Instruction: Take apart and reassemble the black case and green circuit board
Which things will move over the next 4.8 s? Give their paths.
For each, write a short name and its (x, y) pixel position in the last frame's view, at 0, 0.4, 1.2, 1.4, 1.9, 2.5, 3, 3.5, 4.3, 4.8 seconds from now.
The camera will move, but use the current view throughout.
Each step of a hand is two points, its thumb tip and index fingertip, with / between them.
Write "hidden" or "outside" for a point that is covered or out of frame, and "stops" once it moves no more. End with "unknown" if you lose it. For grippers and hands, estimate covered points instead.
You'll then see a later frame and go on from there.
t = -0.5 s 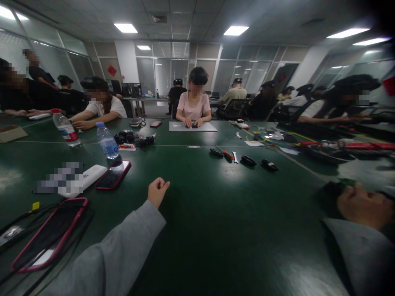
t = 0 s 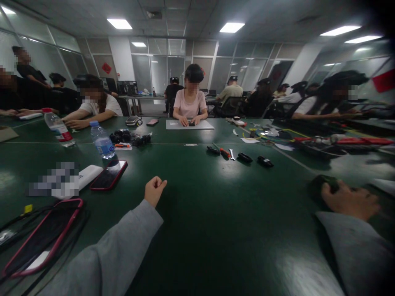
green circuit board: hidden hidden (174, 185) (178, 187) (181, 193) (178, 191) (175, 190) (171, 186) stops
black plastic case: hidden hidden (169, 195) (174, 196) (182, 198) (178, 192) (195, 182) (200, 181) (194, 188) (188, 189)
left hand: (166, 182)/(158, 188) (166, 182)/(158, 188) (174, 183)/(171, 175) (173, 182)/(170, 175) (175, 184)/(176, 175) (182, 189)/(182, 184) (174, 182)/(175, 180) (168, 177)/(173, 180) stops

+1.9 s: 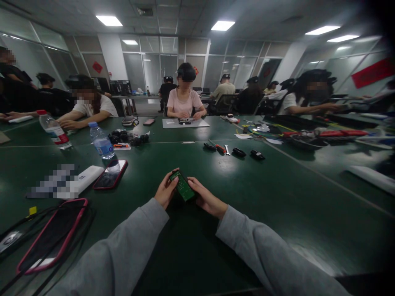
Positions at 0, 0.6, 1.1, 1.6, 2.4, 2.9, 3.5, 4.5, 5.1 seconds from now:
green circuit board: (183, 186) (179, 185) (176, 184) (172, 181) (173, 181) (171, 180) (181, 177) (184, 182) (210, 164)
black plastic case: (185, 187) (182, 184) (196, 174) (200, 173) (195, 181) (191, 178) stops
left hand: (177, 179)/(177, 171) (184, 183)/(183, 179) (175, 177)/(176, 176) (170, 173)/(174, 176) (170, 174)/(174, 175) (172, 174)/(175, 177) (180, 180)/(176, 175) (179, 180)/(179, 176) (170, 175)/(167, 177)
right hand: (190, 183)/(186, 181) (186, 188)/(186, 177) (200, 173)/(198, 168) (204, 171)/(202, 168) (203, 174)/(199, 171) (176, 198)/(174, 183) (188, 184)/(187, 174) (190, 181)/(187, 175) (207, 166)/(212, 156)

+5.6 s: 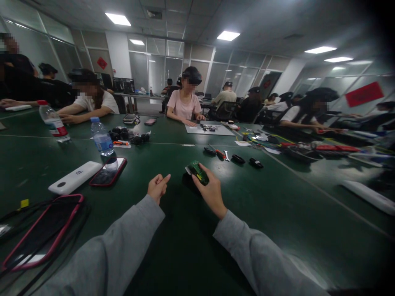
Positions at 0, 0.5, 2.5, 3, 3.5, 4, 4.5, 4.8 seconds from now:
green circuit board: (197, 173) (195, 173) hidden hidden (301, 180) (177, 181) (177, 183) (181, 184)
black plastic case: (193, 181) (191, 180) hidden hidden (297, 179) (178, 184) (184, 184) (189, 186)
left hand: (170, 176)/(159, 183) (172, 177)/(160, 183) (174, 178)/(162, 184) (175, 178)/(162, 184) (176, 180)/(165, 186) (179, 178)/(173, 173) (177, 177)/(172, 170) (180, 180)/(176, 170)

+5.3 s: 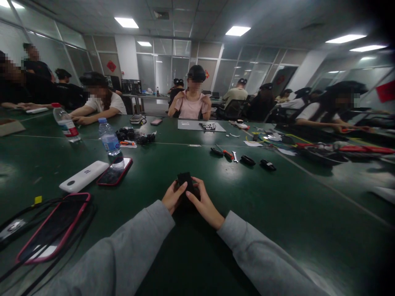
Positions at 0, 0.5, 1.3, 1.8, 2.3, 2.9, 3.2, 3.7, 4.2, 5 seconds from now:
black plastic case: (186, 184) (186, 187) (209, 174) (196, 179) (196, 183) (199, 182) (197, 183) (195, 186) stops
left hand: (187, 183)/(186, 179) (177, 176)/(185, 180) (169, 174)/(180, 177) (169, 174)/(179, 177) (171, 174)/(183, 177) (170, 173)/(180, 177) (170, 174)/(181, 177) (169, 173)/(183, 177) (172, 173)/(187, 178) (174, 174)/(190, 179)
right hand: (189, 192)/(192, 178) (190, 192)/(187, 179) (211, 173)/(211, 169) (195, 186)/(200, 173) (198, 183)/(197, 176) (203, 178)/(201, 176) (202, 179)/(199, 178) (200, 185)/(196, 172) (187, 198)/(183, 184) (190, 195)/(188, 185)

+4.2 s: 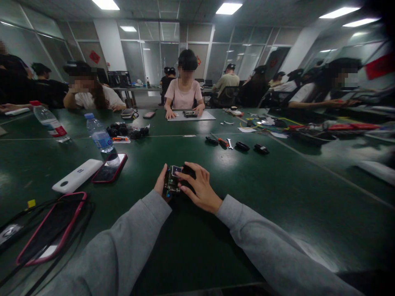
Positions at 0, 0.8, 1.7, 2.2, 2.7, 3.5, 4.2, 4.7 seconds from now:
green circuit board: (173, 182) (174, 182) (178, 185) stops
left hand: (167, 165)/(183, 168) (169, 165)/(185, 169) (173, 167)/(188, 171) (172, 166)/(187, 171) (172, 166)/(188, 172) (175, 167)/(189, 174) (175, 168)/(184, 169) (175, 168)/(184, 169)
right hand: (183, 187)/(179, 175) (186, 184)/(183, 175) (192, 178)/(191, 176) (193, 176)/(192, 175) (191, 180)/(188, 176) (189, 180)/(188, 179) (187, 184)/(186, 180) (187, 184)/(186, 181)

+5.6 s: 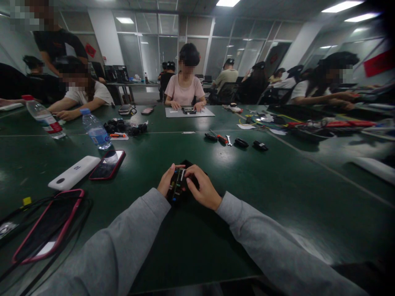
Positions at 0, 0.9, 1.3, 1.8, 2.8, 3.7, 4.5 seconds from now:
left hand: (174, 165)/(185, 166) (173, 164)/(190, 174) (176, 165)/(187, 187) (177, 166)/(188, 191) (177, 168)/(190, 194) (178, 168)/(191, 196) (179, 168)/(192, 192)
right hand: (189, 181)/(186, 178) (191, 172)/(191, 170) (185, 179)/(180, 170) (184, 181)/(178, 171) (183, 181)/(178, 172) (186, 178)/(178, 173) (191, 174)/(179, 173)

